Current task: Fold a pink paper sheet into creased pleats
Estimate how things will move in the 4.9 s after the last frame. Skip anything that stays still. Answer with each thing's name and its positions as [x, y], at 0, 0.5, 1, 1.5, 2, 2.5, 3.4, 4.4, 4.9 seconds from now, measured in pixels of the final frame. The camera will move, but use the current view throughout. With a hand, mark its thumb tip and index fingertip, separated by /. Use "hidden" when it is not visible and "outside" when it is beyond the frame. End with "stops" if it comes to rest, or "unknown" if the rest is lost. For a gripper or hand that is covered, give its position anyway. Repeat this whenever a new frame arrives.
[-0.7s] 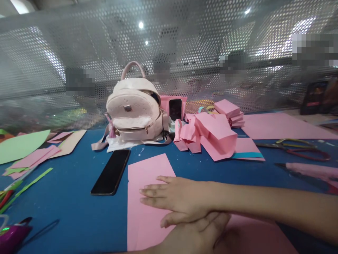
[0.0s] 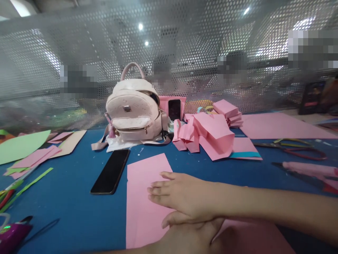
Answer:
pink paper sheet with creases: [217, 229] [216, 229] [212, 229] [211, 226] [214, 229] [211, 236] [214, 225] [213, 228] [213, 229]
left hand: [229, 242]/[230, 213] [230, 253]/[227, 211] outside/[232, 235] outside/[232, 228] outside/[241, 233] [176, 208]/[174, 189] [175, 188]/[176, 194] [195, 245]/[199, 201] outside/[200, 205]
right hand: [161, 223]/[147, 199] [162, 227]/[148, 198] [206, 231]/[183, 197] [250, 240]/[222, 194] [270, 239]/[247, 193] [235, 214]/[228, 192] [234, 189]/[227, 195] [209, 243]/[194, 199] [208, 249]/[194, 197]

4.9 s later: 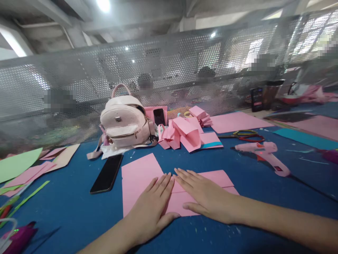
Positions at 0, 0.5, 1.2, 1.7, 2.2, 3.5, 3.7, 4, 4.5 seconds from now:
left hand: [179, 215]/[177, 181] [164, 214]/[162, 181] [165, 230]/[164, 188] [208, 240]/[201, 191] [230, 229]/[221, 187] [243, 225]/[240, 187] [246, 225]/[237, 182] [244, 221]/[235, 179] [230, 209]/[225, 185]
right hand: [182, 207]/[174, 178] [196, 205]/[188, 176] [213, 205]/[205, 176] [214, 206]/[204, 177] [225, 176]/[209, 162] [193, 193]/[178, 175] [173, 194]/[161, 178] [154, 195]/[145, 178] [154, 177]/[143, 170]

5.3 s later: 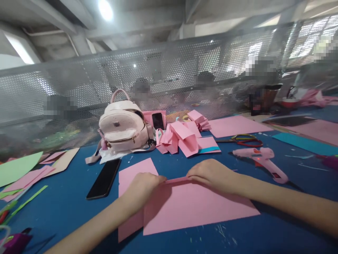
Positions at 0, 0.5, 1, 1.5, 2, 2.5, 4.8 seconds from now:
pink paper sheet with creases: [190, 203] [190, 209] [191, 210] [192, 210] [184, 202] [179, 198] [190, 196]
left hand: [157, 182]/[162, 188] [148, 188]/[143, 194] [142, 193]/[137, 195] [150, 181]/[137, 191] [151, 178]/[139, 186] [150, 177]/[140, 188] [181, 223]/[186, 217]
right hand: [190, 176]/[192, 182] [215, 177]/[220, 181] [225, 180]/[226, 183] [214, 169]/[213, 176] [215, 228]/[188, 207] [206, 197]/[196, 197] unknown

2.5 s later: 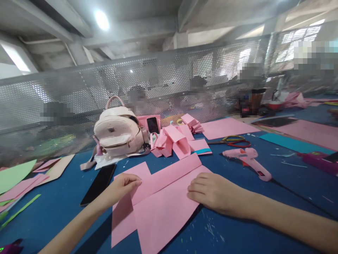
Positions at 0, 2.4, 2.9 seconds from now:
pink paper sheet with creases: [170, 199] [181, 197] [180, 189]
left hand: [143, 180]/[133, 191] [171, 222]/[176, 217] [158, 201]/[169, 190]

